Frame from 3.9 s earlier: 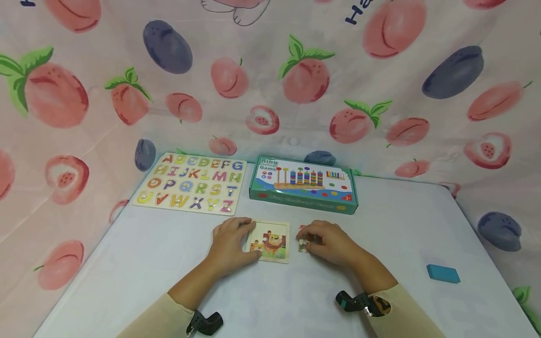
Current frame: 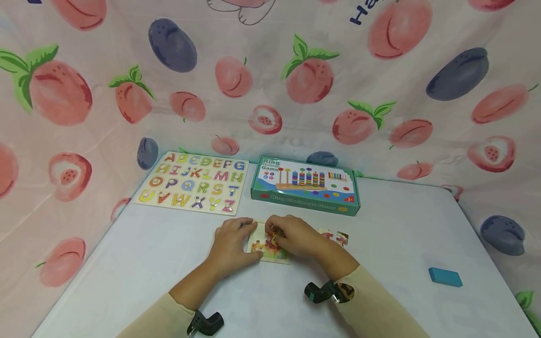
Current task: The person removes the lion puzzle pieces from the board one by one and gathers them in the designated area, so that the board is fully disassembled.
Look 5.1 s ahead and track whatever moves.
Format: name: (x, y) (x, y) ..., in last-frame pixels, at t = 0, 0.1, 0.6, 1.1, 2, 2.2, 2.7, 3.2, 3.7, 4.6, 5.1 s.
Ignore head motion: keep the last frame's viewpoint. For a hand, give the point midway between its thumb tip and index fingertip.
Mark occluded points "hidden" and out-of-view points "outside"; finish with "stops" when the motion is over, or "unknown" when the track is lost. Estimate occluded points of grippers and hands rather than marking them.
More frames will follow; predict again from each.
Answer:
red lion mane puzzle piece: (273, 238) (274, 237) (278, 240) (299, 240) (324, 250) stops
right hand: (273, 235) (273, 234) (280, 235) (300, 237) (323, 247) (322, 246) (322, 247) (318, 240) (302, 232) (280, 238) (281, 240)

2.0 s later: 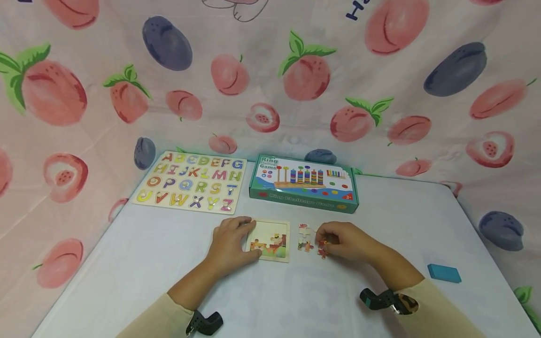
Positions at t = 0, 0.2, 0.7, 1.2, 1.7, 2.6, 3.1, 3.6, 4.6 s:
right hand: (322, 245) (320, 245) (321, 246) (317, 238) (300, 231) (279, 237) (279, 239) (280, 237) (288, 235)

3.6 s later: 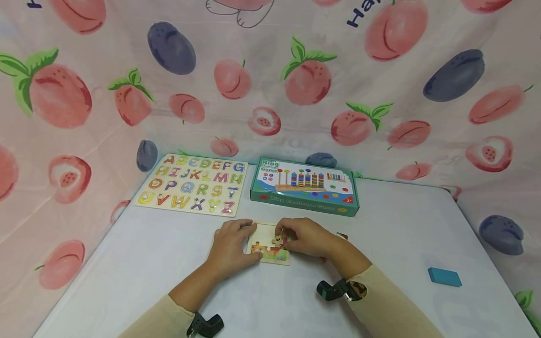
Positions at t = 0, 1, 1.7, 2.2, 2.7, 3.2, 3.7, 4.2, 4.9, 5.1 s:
lion face puzzle piece: (280, 241) (287, 240) (306, 238) (325, 243) (336, 251) (337, 254) (336, 253) hidden hidden hidden
right hand: (281, 240) (289, 237) (308, 237) (326, 241) (336, 249) (337, 252) (336, 252) (324, 245) (273, 242) (264, 243)

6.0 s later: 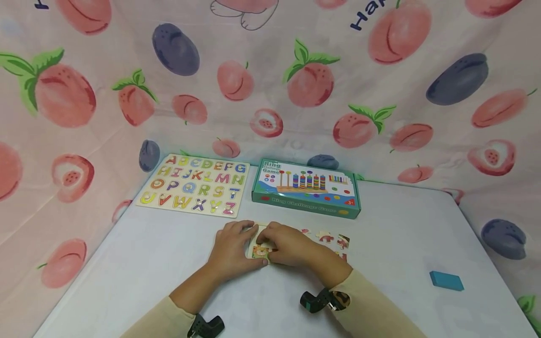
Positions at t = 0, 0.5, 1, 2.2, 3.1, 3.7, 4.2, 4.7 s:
orange and green corner puzzle piece: (260, 252) (260, 250) (261, 249) (278, 250) (305, 264) (304, 268) stops
right hand: (264, 249) (264, 249) (264, 250) (280, 242) (307, 259) (307, 261) (314, 246) (305, 236)

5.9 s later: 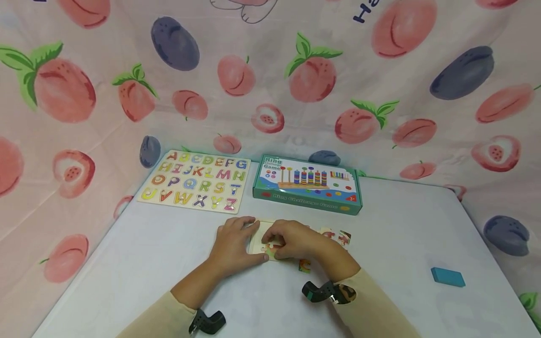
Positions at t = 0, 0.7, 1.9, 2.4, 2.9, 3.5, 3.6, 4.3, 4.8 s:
lion body and grass puzzle piece: (270, 251) (270, 250) (271, 248) (281, 248) (295, 251) (317, 262) (318, 265) (321, 269) (321, 269)
right hand: (270, 249) (271, 251) (272, 245) (281, 242) (299, 246) (316, 257) (317, 260) stops

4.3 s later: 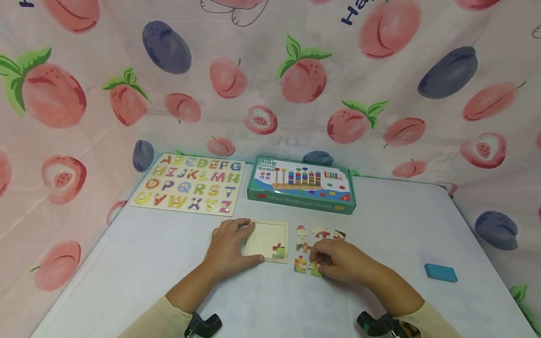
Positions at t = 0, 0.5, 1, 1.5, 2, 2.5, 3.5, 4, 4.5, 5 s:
right hand: (316, 264) (315, 261) (302, 257) (285, 248) (282, 247) (281, 249) (281, 251) (279, 251) (277, 250) (282, 249)

